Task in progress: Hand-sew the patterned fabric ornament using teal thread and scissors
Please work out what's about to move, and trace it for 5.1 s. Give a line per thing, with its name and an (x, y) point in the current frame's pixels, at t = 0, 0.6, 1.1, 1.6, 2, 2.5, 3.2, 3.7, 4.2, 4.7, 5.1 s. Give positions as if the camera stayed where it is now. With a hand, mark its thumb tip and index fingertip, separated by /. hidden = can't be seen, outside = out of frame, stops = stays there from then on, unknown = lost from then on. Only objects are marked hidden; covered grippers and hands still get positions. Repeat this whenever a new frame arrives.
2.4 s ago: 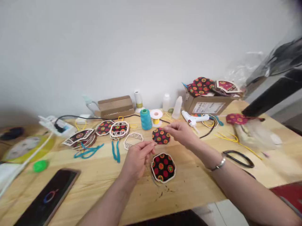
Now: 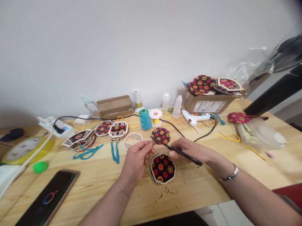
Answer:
black-handled scissors: (176, 150) (175, 149) (175, 149) (174, 162) (214, 177) (230, 156) stops
sewing needle: (153, 143) (155, 143) (155, 143) (149, 140) (148, 139) (151, 140) hidden hidden (151, 142) (146, 138) (146, 139)
strand of teal thread: (154, 144) (155, 145) (156, 145) (149, 145) (148, 145) (151, 146) (151, 141) (150, 140) (146, 113) (146, 129) (147, 142)
left hand: (155, 143)/(156, 144) (157, 144)/(157, 145) (157, 144)/(157, 146) (152, 141)/(152, 142) (152, 141)/(151, 142) (154, 141)/(153, 143) (153, 141)/(155, 145) (154, 142)/(154, 147) (153, 142)/(154, 147) (147, 138)/(149, 143) (148, 139)/(148, 143)
right hand: (167, 155)/(180, 157) (166, 155)/(181, 155) (166, 156)/(182, 155) (169, 176)/(181, 168) (217, 183)/(220, 181) (230, 150)/(236, 156) (150, 144)/(147, 145) (148, 137)/(149, 142) (135, 76)/(141, 84) unknown

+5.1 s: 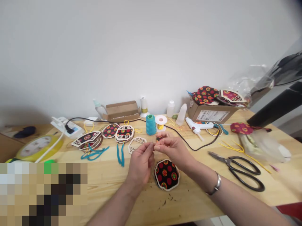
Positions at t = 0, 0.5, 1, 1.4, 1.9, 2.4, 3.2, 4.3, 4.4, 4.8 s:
sewing needle: (153, 143) (158, 145) (156, 144) (158, 145) (159, 145) (159, 146) (158, 146) (157, 144) (157, 144) hidden
strand of teal thread: (154, 146) (159, 145) (166, 136) (159, 145) (160, 145) (160, 145) (160, 145) (159, 147) stops
left hand: (156, 143)/(155, 147) (160, 146)/(160, 151) (158, 144)/(158, 147) (162, 147)/(161, 149) (162, 147)/(163, 149) (162, 148)/(163, 150) (161, 147)/(162, 149) (159, 146)/(159, 148) (160, 145)/(159, 149) (161, 147)/(161, 151)
right hand: (154, 147)/(156, 150) (160, 142)/(160, 146) (173, 129)/(172, 131) (160, 144)/(160, 147) (161, 143)/(162, 149) (164, 140)/(161, 145) (165, 138)/(158, 145) (160, 150)/(161, 151) (158, 151)/(160, 153) (158, 148)/(159, 151)

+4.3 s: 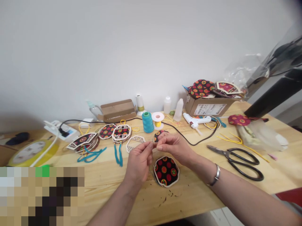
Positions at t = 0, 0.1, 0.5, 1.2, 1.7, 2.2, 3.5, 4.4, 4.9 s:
sewing needle: (153, 142) (154, 142) hidden hidden hidden hidden (158, 146) (151, 141) (155, 142)
strand of teal thread: (156, 145) (155, 148) (154, 147) (156, 145) (157, 144) (157, 143) (159, 146) (165, 130) (158, 145)
left hand: (156, 144)/(156, 146) (156, 143)/(156, 146) (158, 145)/(158, 148) (156, 146)/(157, 153) (156, 146)/(157, 153) (158, 146)/(158, 153) (161, 147)/(161, 153) (149, 141)/(150, 139) (158, 144)/(166, 153)
right hand: (156, 148)/(158, 149) (155, 149)/(157, 150) (155, 146)/(156, 149) (156, 144)/(158, 146) (156, 143)/(159, 145) (157, 140)/(158, 145) (160, 145)/(160, 146) (180, 118)/(182, 122) (161, 143)/(161, 147)

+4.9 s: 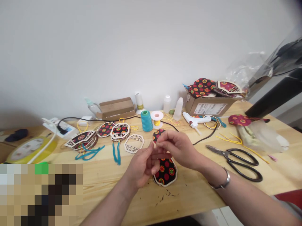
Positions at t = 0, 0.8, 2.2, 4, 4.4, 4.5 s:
black-handled scissors: (232, 158) (232, 158) (232, 158) (233, 158) (216, 152) (198, 147)
strand of teal thread: (156, 144) (153, 159) (156, 146) (152, 145) (154, 146) (154, 145)
left hand: (156, 143)/(164, 152) (155, 143)/(157, 144) (156, 145)/(159, 153) (149, 145)/(153, 151) (154, 145)/(156, 150) (154, 144)/(155, 147)
right hand: (159, 143)/(159, 146) (158, 178)/(156, 187) (157, 142)/(156, 146) (240, 162)/(231, 155) (208, 162)/(203, 152) (196, 159)/(186, 150)

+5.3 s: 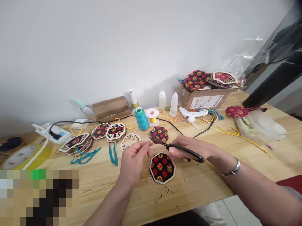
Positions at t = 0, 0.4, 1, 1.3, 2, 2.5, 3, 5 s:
black-handled scissors: (176, 147) (174, 147) (173, 148) (173, 148) (175, 156) (194, 158) (230, 143) (228, 143)
sewing needle: (150, 141) (152, 143) (152, 143) (152, 143) (146, 139) (143, 138) (144, 138) (138, 135)
strand of teal thread: (151, 143) (153, 144) (153, 145) (153, 145) (147, 144) (144, 143) (145, 143) hidden
left hand: (149, 143)/(152, 146) (151, 145)/(153, 148) (151, 146)/(155, 151) (151, 146)/(155, 151) (148, 142)/(150, 145) (145, 140)/(147, 142) (146, 140)/(147, 147) (140, 138)/(143, 140)
right hand: (168, 152)/(183, 159) (167, 151)/(182, 159) (166, 153)/(182, 157) (165, 152)/(182, 157) (173, 174)/(180, 164) (194, 161)/(197, 157) (229, 143)/(239, 150) (172, 142)/(174, 148)

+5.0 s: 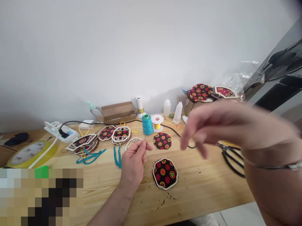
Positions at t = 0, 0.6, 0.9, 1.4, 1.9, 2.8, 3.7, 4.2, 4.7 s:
sewing needle: (145, 139) (165, 155) (160, 149) (163, 153) (152, 142) (156, 146) (158, 148) (161, 152) (162, 151)
strand of teal thread: hidden (167, 152) (165, 144) (166, 149) (162, 141) (161, 144) (161, 148) stops
left hand: (148, 142)/(149, 144) (166, 156)/(169, 161) (162, 151)/(164, 156) (164, 155)/(168, 160) (155, 145)/(156, 148) (157, 148)/(161, 151) (159, 151)/(163, 154) (163, 153)/(167, 157) (162, 153)/(166, 156)
right hand: (181, 146)/(182, 151) (169, 150)/(172, 153) (170, 143)/(172, 146) (170, 144)/(171, 147) (169, 142)/(172, 145) (165, 141)/(166, 146) (163, 148)/(159, 145) (161, 148)/(161, 150) (162, 144)/(163, 145)

